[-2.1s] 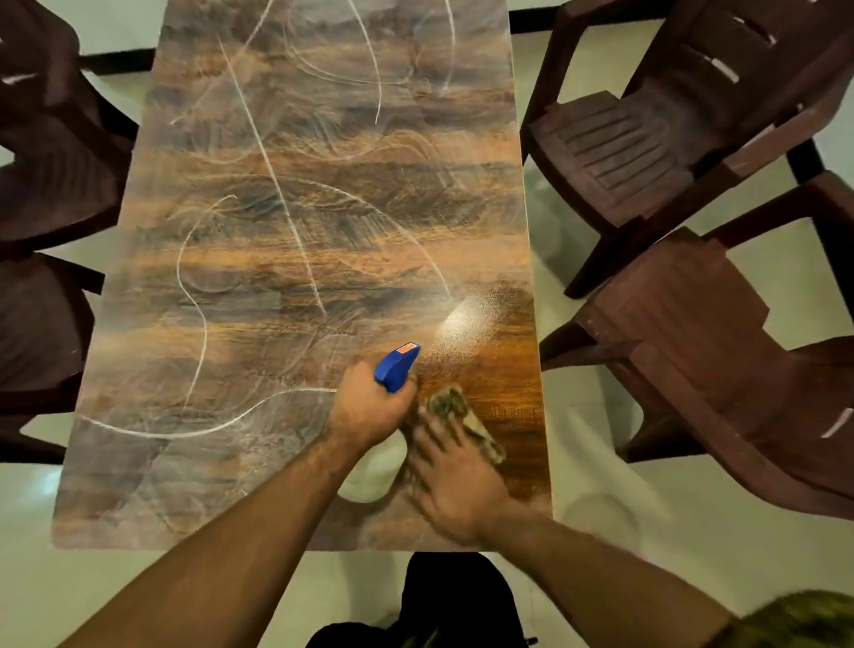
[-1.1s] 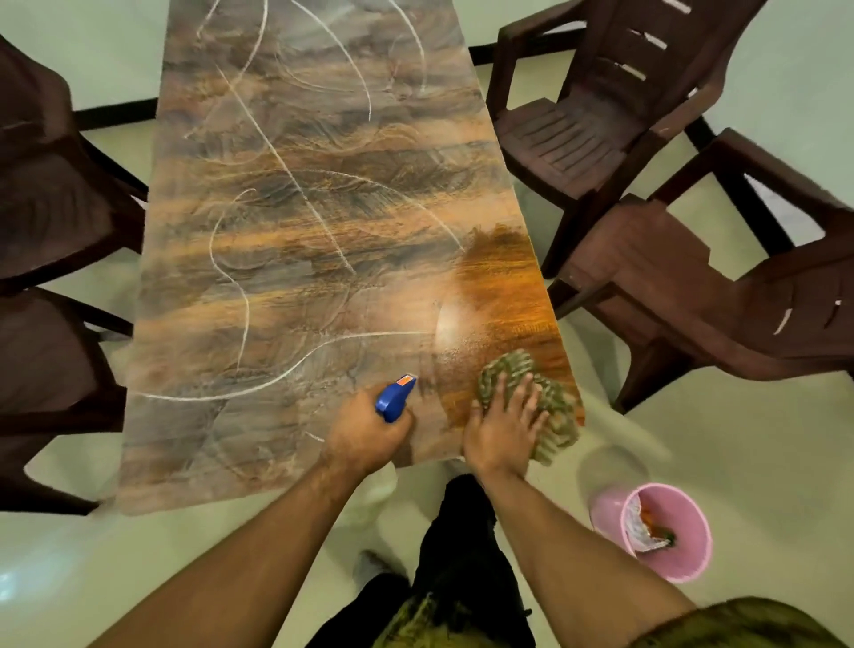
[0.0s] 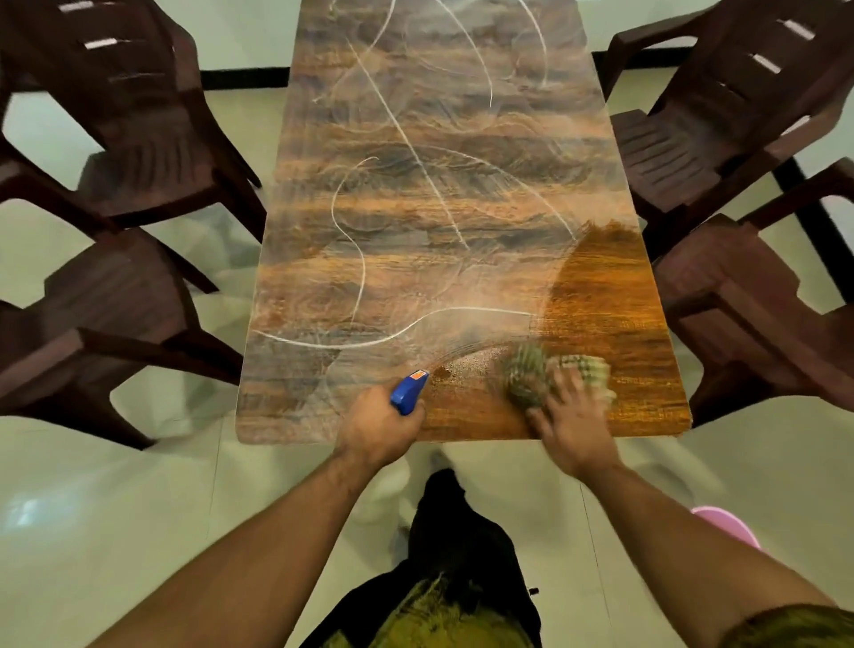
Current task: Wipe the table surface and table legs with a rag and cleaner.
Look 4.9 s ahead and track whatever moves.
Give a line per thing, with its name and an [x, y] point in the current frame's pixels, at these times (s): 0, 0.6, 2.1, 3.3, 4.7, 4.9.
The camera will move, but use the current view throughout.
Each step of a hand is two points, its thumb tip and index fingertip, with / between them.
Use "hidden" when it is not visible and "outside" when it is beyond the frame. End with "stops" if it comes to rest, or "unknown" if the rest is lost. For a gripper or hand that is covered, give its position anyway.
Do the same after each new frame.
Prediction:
white spray bottle with blue nozzle: [407, 394] [377, 325] [189, 346] [243, 256] [434, 174] [486, 174]
green checkered rag: [558, 378] [420, 391] [272, 389] [361, 311] [412, 257] [498, 263]
left hand: [417, 403]/[404, 415] [388, 335]/[369, 343] [203, 357]/[172, 359] [254, 271]/[221, 259] [431, 184]/[417, 172] [481, 185]/[469, 170]
right hand: [534, 405]/[534, 370] [407, 437]/[390, 411] [226, 411]/[246, 378] [334, 297]/[377, 288] [400, 226]/[435, 251] [487, 232]/[522, 255]

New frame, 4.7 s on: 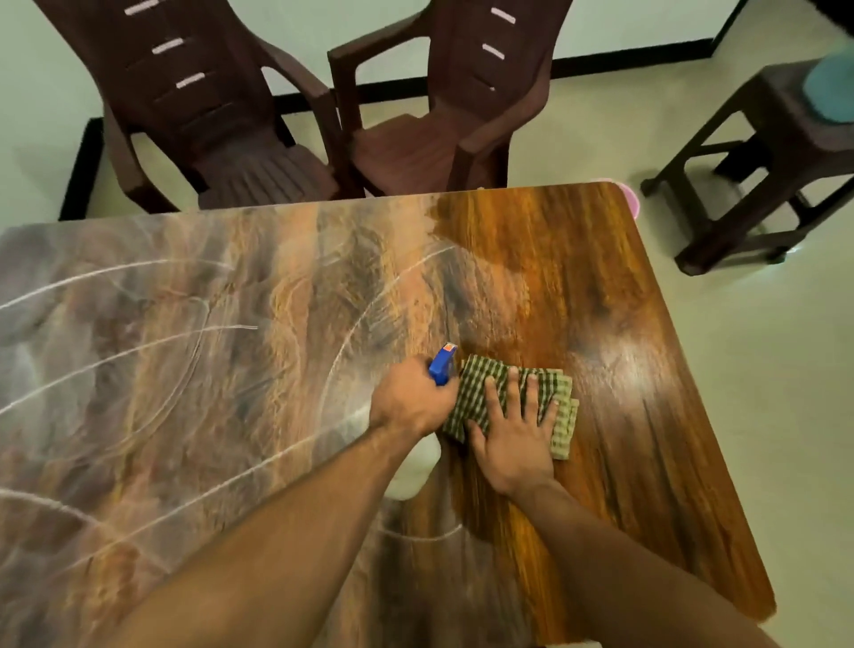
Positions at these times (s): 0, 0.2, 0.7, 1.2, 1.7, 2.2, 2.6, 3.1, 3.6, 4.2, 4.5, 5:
white spray bottle with blue nozzle: [440, 367] [431, 308] [381, 215] [342, 205] [344, 287] [343, 447] [346, 546] [336, 641] [263, 614] [269, 330] [262, 224] [246, 204]
green checkered rag: [514, 402] [501, 310] [464, 225] [403, 202] [404, 282] [451, 401] [438, 543] [434, 620] [356, 582] [355, 332] [343, 256] [318, 210]
left hand: [452, 371]/[438, 390] [440, 315]/[428, 327] [391, 224]/[383, 232] [355, 205]/[350, 215] [356, 295]/[351, 307] [354, 453]/[337, 472] [358, 555]/[342, 577] outside [277, 626]/[265, 637] [280, 337]/[267, 352] [273, 234]/[261, 245] [257, 208]/[250, 221]
right hand: [473, 420]/[493, 377] [465, 320]/[484, 287] [434, 234]/[445, 205] [372, 213]/[377, 185] [367, 301]/[377, 264] [416, 410]/[431, 371] [397, 568]/[411, 514] [387, 633]/[411, 577] [316, 616]/[323, 551] [320, 345]/[331, 308] [312, 269]/[318, 237] [280, 219]/[291, 193]

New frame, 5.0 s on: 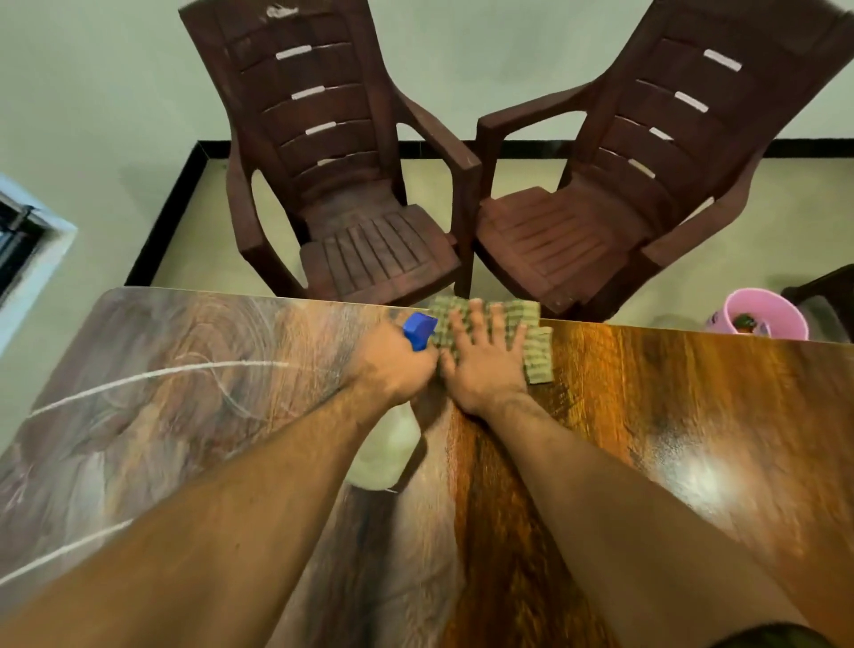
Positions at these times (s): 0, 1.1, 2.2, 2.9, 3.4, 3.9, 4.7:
white spray bottle with blue nozzle: [418, 333] outside outside outside outside [214, 507] [232, 350]
green checkered rag: [491, 337] outside outside outside outside [320, 558] [439, 358]
left hand: [431, 341]/[419, 357] outside outside outside outside [233, 521]/[190, 550] [249, 362]/[235, 376]
right hand: [443, 343]/[455, 305] outside outside outside outside [255, 581]/[281, 514] [390, 343]/[435, 321]

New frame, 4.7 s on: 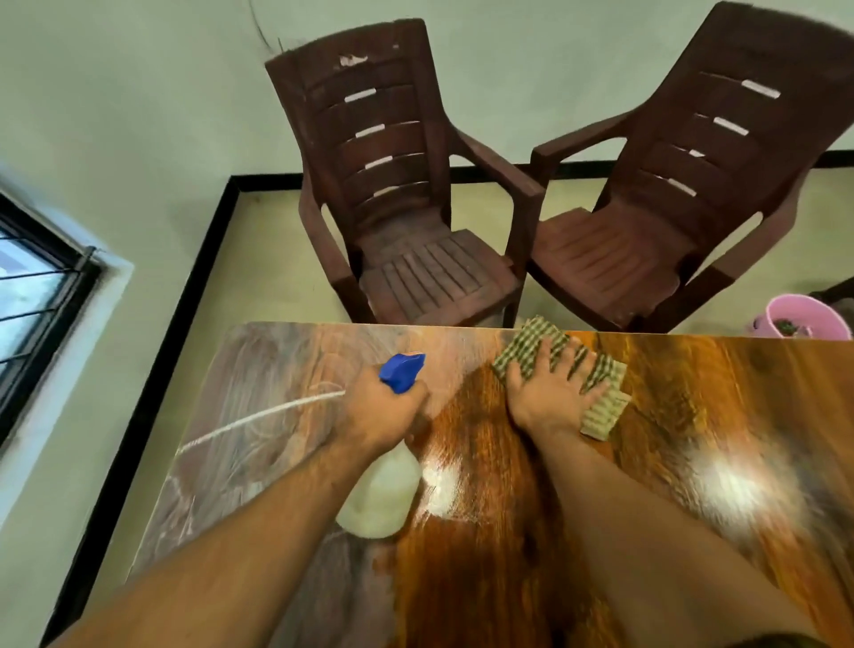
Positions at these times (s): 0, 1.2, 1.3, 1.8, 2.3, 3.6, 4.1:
white spray bottle with blue nozzle: [399, 374] [292, 572] [275, 641] outside outside outside outside
green checkered rag: [562, 374] [390, 569] outside outside outside outside outside
left hand: [415, 385]/[404, 398] [316, 582]/[297, 601] outside outside outside outside outside
right hand: [515, 362]/[550, 339] [315, 616]/[330, 544] outside/[350, 602] outside outside outside outside

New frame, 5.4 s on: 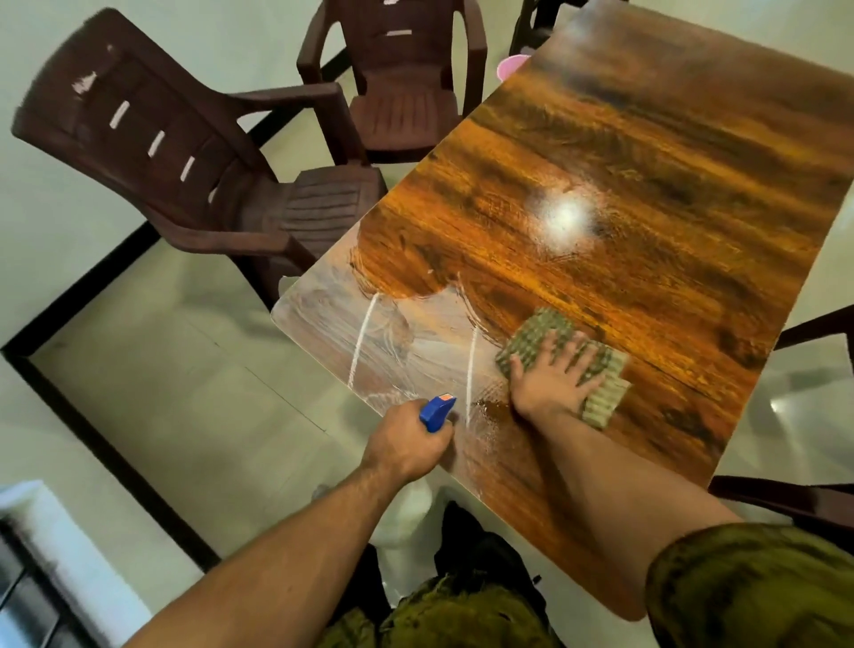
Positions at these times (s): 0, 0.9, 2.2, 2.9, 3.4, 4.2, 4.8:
white spray bottle with blue nozzle: [435, 414] [328, 333] [262, 257] [255, 341] [329, 408] [375, 392] [419, 382]
green checkered rag: [563, 366] [394, 347] [347, 240] [359, 361] [543, 533] [409, 399] [443, 407]
left hand: [449, 420]/[433, 436] [332, 342]/[320, 350] [274, 267]/[255, 272] [264, 352]/[250, 356] [332, 419]/[320, 424] [379, 398]/[373, 398] [422, 390]/[420, 389]
right hand: [514, 352]/[555, 329] [359, 361]/[370, 329] [311, 247]/[326, 226] [329, 360]/[361, 337] [507, 553]/[559, 526] [412, 404]/[411, 397] [446, 399]/[444, 387]

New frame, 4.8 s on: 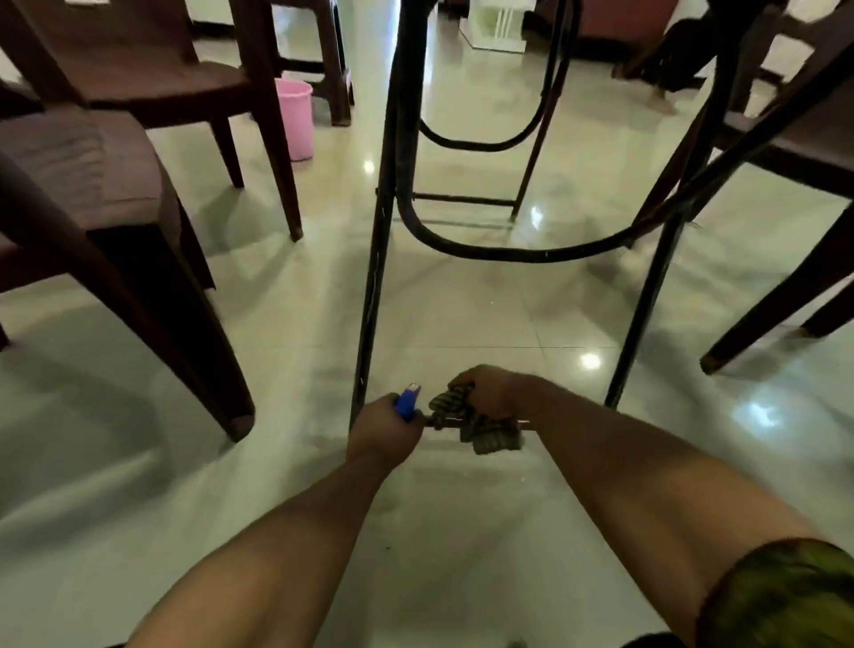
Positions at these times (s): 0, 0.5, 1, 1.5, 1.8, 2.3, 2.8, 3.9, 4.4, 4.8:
white spray bottle with blue nozzle: [406, 404] [501, 440] [529, 455] [526, 452] [498, 446] [487, 452] [465, 455] [415, 450] [358, 446] [331, 455]
green checkered rag: [474, 417] [568, 400] [587, 414] [580, 413] [543, 425] [572, 433] [552, 433] [462, 425] [428, 427] [408, 432]
left hand: [422, 412]/[413, 416] [510, 447]/[508, 451] [538, 460]/[526, 471] [536, 455]/[524, 467] [505, 451]/[499, 462] [497, 452]/[490, 465] [477, 454]/[470, 466] [423, 448]/[419, 461] [369, 445]/[368, 456] [345, 454]/[339, 467]
right hand: [475, 394]/[451, 386] [567, 421]/[561, 391] [589, 432]/[592, 403] [583, 427]/[589, 404] [554, 446]/[544, 410] [564, 455]/[565, 408] [555, 458]/[561, 413] [477, 446]/[465, 403] [409, 439]/[418, 395] [407, 466]/[372, 433]

